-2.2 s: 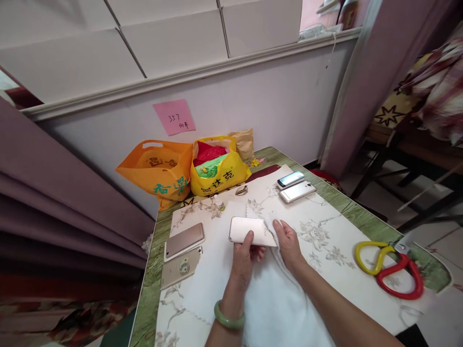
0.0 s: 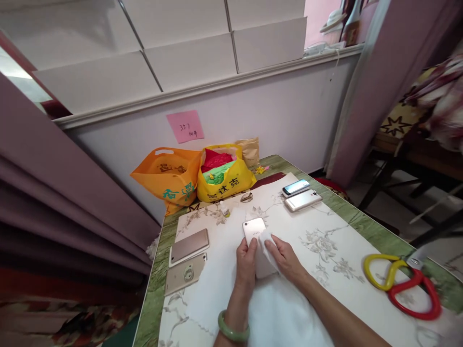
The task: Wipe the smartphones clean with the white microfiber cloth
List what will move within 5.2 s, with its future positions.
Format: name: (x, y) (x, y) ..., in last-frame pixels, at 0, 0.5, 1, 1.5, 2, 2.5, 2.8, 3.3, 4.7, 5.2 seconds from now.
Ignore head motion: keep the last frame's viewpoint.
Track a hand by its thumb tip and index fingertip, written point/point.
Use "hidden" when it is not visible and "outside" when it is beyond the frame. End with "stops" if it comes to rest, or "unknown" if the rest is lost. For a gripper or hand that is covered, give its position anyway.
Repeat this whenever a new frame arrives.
silver-white smartphone: (260, 247) (257, 245) (250, 237) (246, 236) (242, 239) (255, 253) stops
white microfiber cloth: (269, 301) (271, 305) (269, 296) (269, 299) (270, 293) (269, 304) (268, 313) (267, 312) (268, 316) (266, 316)
left hand: (256, 240)/(259, 236) (253, 238)/(255, 235) (250, 237)/(248, 233) (252, 238)/(260, 245) (244, 240)/(241, 231) (239, 239)/(256, 232) (237, 237)/(254, 229) (244, 235)/(257, 229) (243, 237)/(250, 231) (247, 237)/(259, 233)
right hand: (266, 243)/(267, 251) (265, 244)/(268, 253) (272, 236)/(269, 241) (270, 239)/(267, 247) (299, 228)/(289, 225) (289, 232)/(283, 223) (271, 251)/(264, 242) (270, 258)/(263, 253) (251, 279)/(249, 242) (257, 251)/(253, 233)

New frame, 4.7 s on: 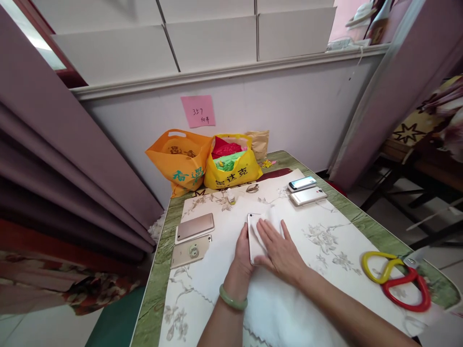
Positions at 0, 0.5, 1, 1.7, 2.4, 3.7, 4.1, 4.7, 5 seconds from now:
silver-white smartphone: (258, 238) (259, 239) (258, 237) (252, 230) stops
white microfiber cloth: (269, 291) (267, 292) (266, 287) (266, 279) (264, 280) (262, 286) stops
left hand: (249, 222)/(255, 217) (253, 222)/(265, 219) (253, 224)/(260, 224) (239, 222)/(250, 216) (248, 222)/(259, 218) (249, 223)/(257, 220) unknown
right hand: (254, 259)/(254, 226) (262, 234)/(258, 218) unknown

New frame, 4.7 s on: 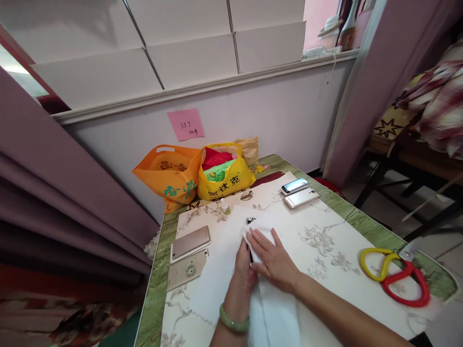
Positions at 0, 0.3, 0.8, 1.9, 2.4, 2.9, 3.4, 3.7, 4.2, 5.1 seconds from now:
white microfiber cloth: (264, 296) (262, 298) (262, 302) (277, 287) (272, 295) (264, 296) (264, 299) (262, 292) (261, 290) (261, 287)
right hand: (252, 265)/(248, 236) (266, 273)/(254, 254) (259, 269)/(253, 245) (325, 235)/(325, 233) (272, 245)/(264, 232) (251, 256)/(249, 229) (249, 272)/(244, 238) (259, 253)/(251, 237) (243, 254)/(243, 228) (250, 283)/(249, 246)

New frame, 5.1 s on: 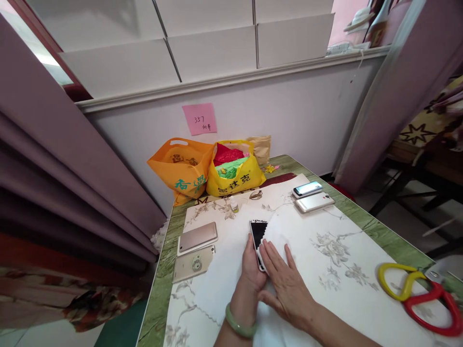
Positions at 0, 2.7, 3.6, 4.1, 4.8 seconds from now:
silver-white smartphone: (261, 245) (268, 245) (270, 247) (271, 248) (259, 238)
white microfiber cloth: (269, 291) (275, 303) (277, 309) (279, 305) (277, 302)
right hand: (257, 285)/(258, 247) (271, 245)/(270, 224) (275, 266)/(269, 260) (278, 249)/(275, 244) (296, 234)/(294, 238)

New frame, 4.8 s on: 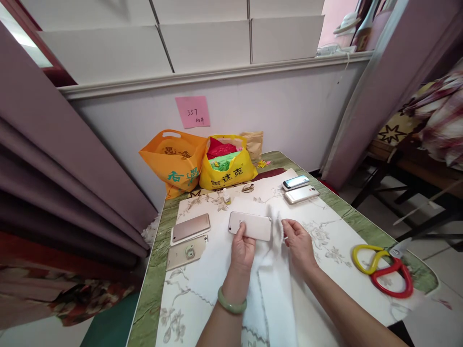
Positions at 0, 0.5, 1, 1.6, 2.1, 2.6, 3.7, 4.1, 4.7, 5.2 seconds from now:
silver-white smartphone: (250, 227) (244, 224) (247, 233) (250, 231) (254, 240) (257, 237) (247, 224) (248, 226) (250, 230) (252, 233)
left hand: (243, 224)/(238, 217) (238, 222)/(235, 216) (229, 226)/(242, 216) (245, 220)/(254, 218) (250, 223)/(257, 216) (250, 222)/(263, 220) (239, 223)/(256, 223) (245, 225)/(255, 220) unknown
right hand: (283, 221)/(282, 225) (260, 237)/(265, 241) (295, 221)/(293, 225) (259, 249)/(255, 244) (250, 208)/(248, 209) (265, 208)/(263, 211) (260, 245)/(255, 227) (245, 253)/(244, 224) (251, 258)/(247, 227) (275, 252)/(268, 237)

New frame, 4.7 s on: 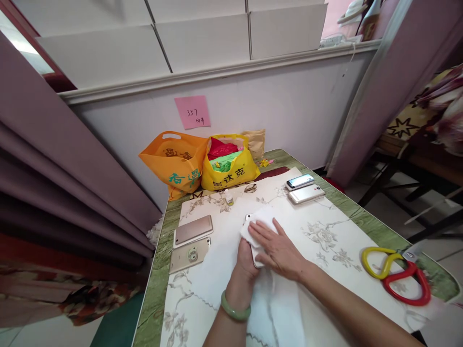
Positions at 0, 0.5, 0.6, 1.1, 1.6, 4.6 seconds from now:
white microfiber cloth: (266, 289) (267, 282) (267, 281) (277, 281) (264, 286) (271, 289)
right hand: (254, 262)/(249, 230) (279, 255)/(272, 240) (289, 248)/(285, 247) (308, 234)/(310, 217) (250, 263)/(243, 236) (260, 263)/(258, 234)

